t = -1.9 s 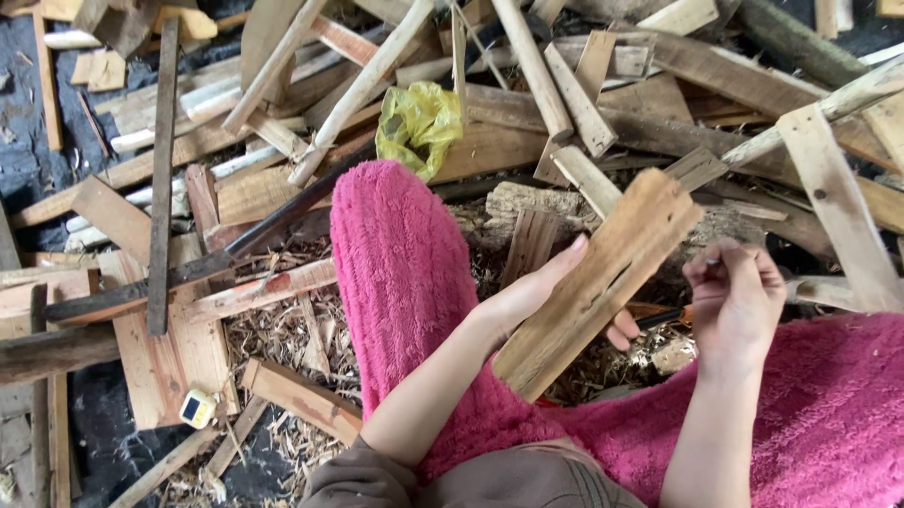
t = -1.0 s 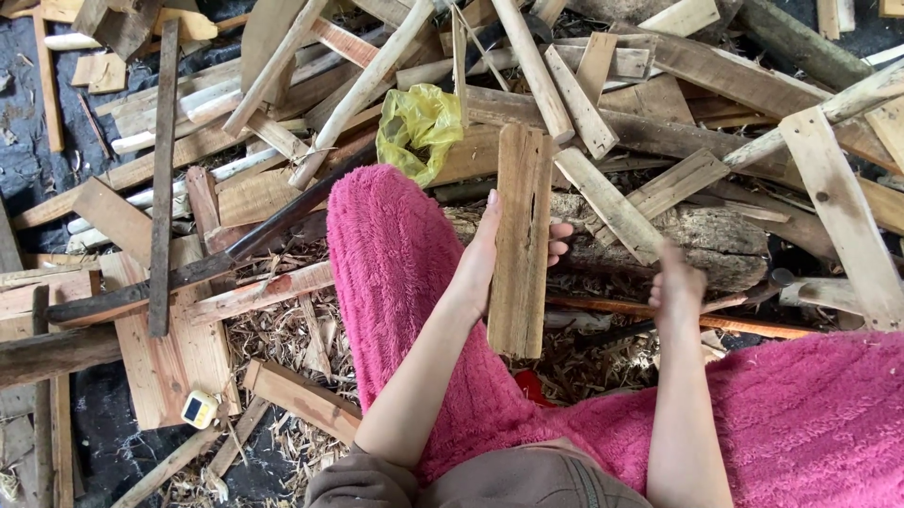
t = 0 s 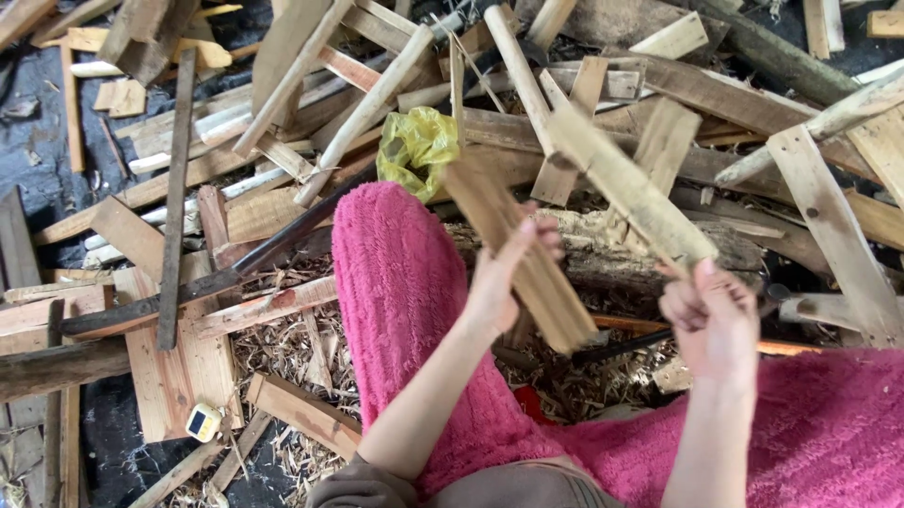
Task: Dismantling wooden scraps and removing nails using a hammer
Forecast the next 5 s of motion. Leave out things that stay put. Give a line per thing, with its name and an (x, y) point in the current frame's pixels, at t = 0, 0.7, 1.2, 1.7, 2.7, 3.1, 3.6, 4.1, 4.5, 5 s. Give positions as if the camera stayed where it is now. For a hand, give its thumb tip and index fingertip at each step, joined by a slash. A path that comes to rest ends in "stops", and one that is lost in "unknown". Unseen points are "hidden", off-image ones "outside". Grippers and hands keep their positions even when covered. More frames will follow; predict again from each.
short brown wooden plank: (518, 254) (530, 261) (525, 258) (533, 263) (540, 272) (550, 281) (577, 283) (580, 274) (543, 254) (561, 257)
pale crossed boards nailed together: (636, 190) (606, 195) (612, 207) (628, 226) (622, 232) (629, 249) (698, 230) (704, 241) (753, 232) (723, 231)
left hand: (530, 224)/(534, 206) (582, 244)/(557, 241) (574, 247)/(549, 243) (567, 258)/(554, 243) (567, 253)/(552, 249) (575, 254)/(583, 257) (555, 233)/(615, 260) (619, 285)/(603, 267) (534, 223)/(555, 212) (592, 264)/(581, 244)
right hand: (704, 256)/(685, 283) (623, 286)/(619, 313) (619, 284)/(613, 308) (686, 270)/(665, 292) (688, 256)/(644, 271) (678, 268)/(642, 263) (707, 259)/(695, 290) (691, 261)/(680, 298) (741, 255)/(715, 245) (703, 254)/(683, 287)

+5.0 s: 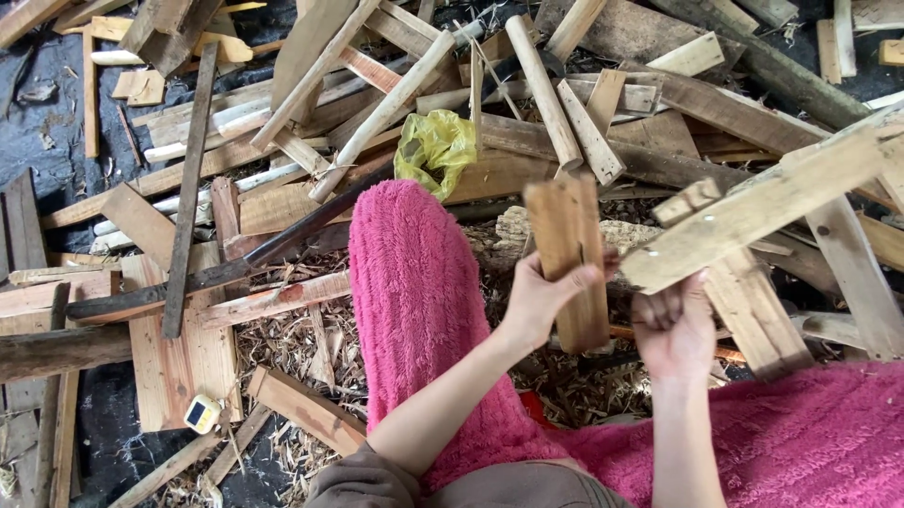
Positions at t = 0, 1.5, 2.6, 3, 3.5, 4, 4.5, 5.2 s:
short brown wooden plank: (571, 262) (520, 267) (589, 264) (631, 298) (642, 326) (633, 348) (625, 343) (599, 331)
pale crossed boards nailed together: (734, 243) (644, 289) (706, 292) (730, 300) (725, 312) (716, 334) (712, 326) (695, 338)
left hand: (603, 271)/(591, 250) (560, 274)/(548, 251) (589, 295)/(604, 318) (629, 357)/(631, 358) (638, 389)/(641, 390) (605, 337)/(615, 320) (601, 356)/(612, 269) (597, 341)/(597, 346)
right hand: (711, 265)/(690, 298) (680, 285)/(684, 316) (758, 293)/(736, 277) (790, 310)/(729, 281) (774, 316)/(752, 283) (732, 328)/(716, 317) (730, 321)/(714, 299) (692, 350)/(700, 321)

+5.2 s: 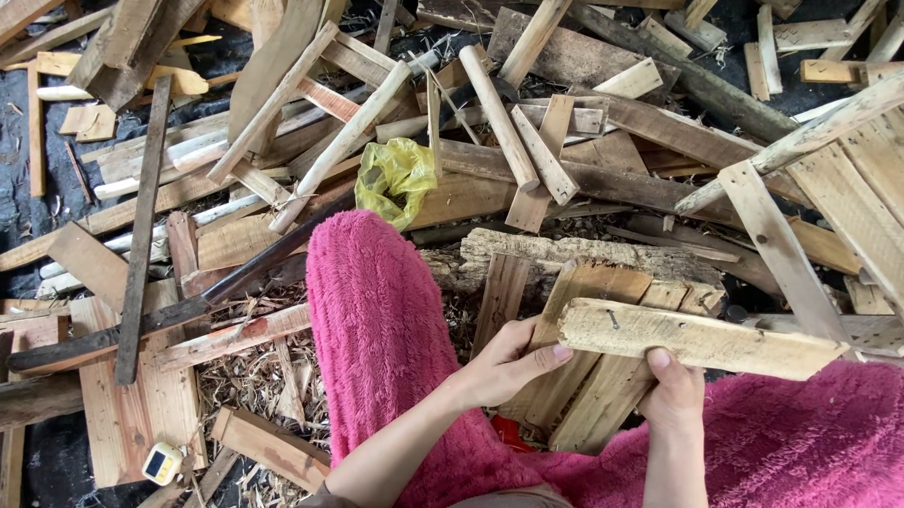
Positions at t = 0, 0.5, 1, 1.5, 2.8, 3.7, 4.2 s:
short brown wooden plank: (568, 341) (567, 347) (565, 354) (565, 355) (546, 330) (562, 317) (561, 320)
pale crossed boards nailed together: (657, 343) (656, 355) (653, 360) (655, 365) (602, 312) (614, 307) (612, 306)
left hand: (564, 352)/(565, 357) (573, 354)/(583, 340) (584, 388)/(587, 343) (580, 383)/(584, 355) (584, 318)/(572, 305) (591, 332)/(581, 331) (588, 342)/(575, 339)
right hand: (657, 354)/(663, 325) (652, 368)/(674, 326) (649, 376)/(673, 324) (652, 385)/(670, 327) (597, 286)/(597, 294) (604, 277)/(604, 289) (602, 282)/(605, 296)

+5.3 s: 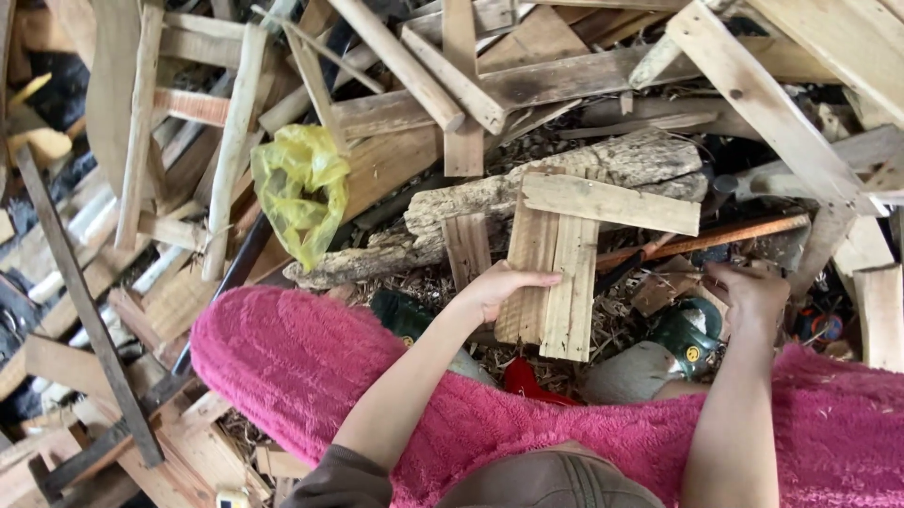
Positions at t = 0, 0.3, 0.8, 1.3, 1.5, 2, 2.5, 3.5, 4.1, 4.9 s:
claw hammer with black grip: (657, 244) (657, 244) (653, 248) (705, 264) (713, 269) (678, 313) (664, 293) (614, 259) (645, 232) (620, 244)
left hand: (554, 281)/(554, 277) (552, 281)/(552, 282) (554, 283)/(541, 276) (560, 288)/(549, 275) (552, 287)/(552, 280) (554, 292)/(554, 291) (569, 292)/(573, 284) (569, 293)/(571, 297) stops
right hand: (716, 267)/(733, 272) (767, 276)/(771, 262) (615, 263)/(643, 263) (673, 265)/(686, 278) (691, 283)/(693, 267) (699, 299)/(668, 290) (641, 295)/(639, 300) (623, 274)/(616, 224) (657, 251)/(647, 211) (617, 258)/(629, 219)

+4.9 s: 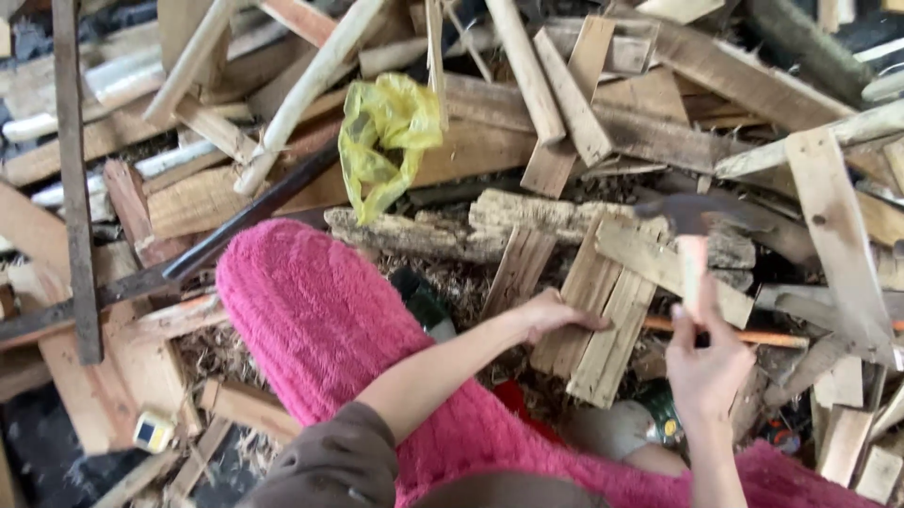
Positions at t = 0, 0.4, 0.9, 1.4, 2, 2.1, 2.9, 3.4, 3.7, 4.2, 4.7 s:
claw hammer with black grip: (696, 303) (691, 317) (722, 322) (716, 321) (694, 344) (691, 337) (653, 325) (675, 318) (657, 317) (657, 314) (667, 302)
left hand: (603, 323)/(592, 327) (601, 319)/(592, 323) (605, 328)/(599, 324) (599, 322)/(591, 326) (604, 328)/(588, 334) (602, 327)/(594, 328) (599, 327)/(592, 326) (600, 330)/(598, 321) (618, 319)/(601, 312) (605, 322)/(595, 323) (604, 320)/(574, 326)
right hand: (683, 314)/(709, 282) (676, 322)/(706, 280) (698, 329)/(701, 318) (697, 325)/(736, 292) (674, 351)/(713, 312) (678, 342)/(713, 307) (641, 334)/(663, 308) (660, 317)/(680, 297) (647, 318)/(665, 294) (648, 321)/(667, 290) (660, 312)/(672, 282)

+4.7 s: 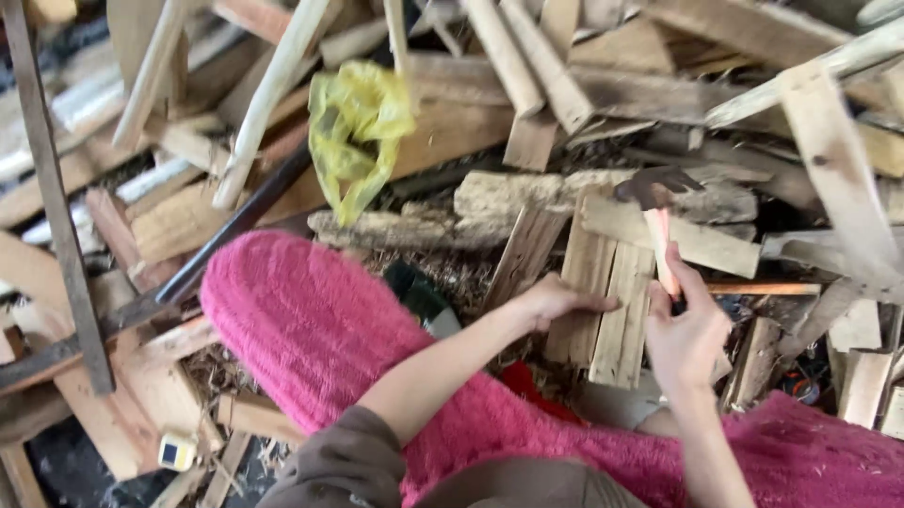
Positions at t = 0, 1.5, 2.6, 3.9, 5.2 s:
short brown wooden plank: (583, 278) (585, 281) (575, 269) (522, 362) (585, 372)
pale crossed boards nailed together: (634, 262) (643, 269) (629, 260) (589, 416) (641, 404)
claw hammer with black grip: (670, 279) (682, 285) (744, 329) (623, 291) (623, 291)
left hand: (608, 302)/(577, 310) (610, 311)/(599, 314) (591, 298)/(572, 299) (493, 371)/(512, 339) (562, 376)/(602, 324)
right hand: (663, 290)/(673, 258) (671, 290)/(690, 250) (733, 339)/(771, 309) (593, 390)/(575, 367) (641, 437)/(645, 402)

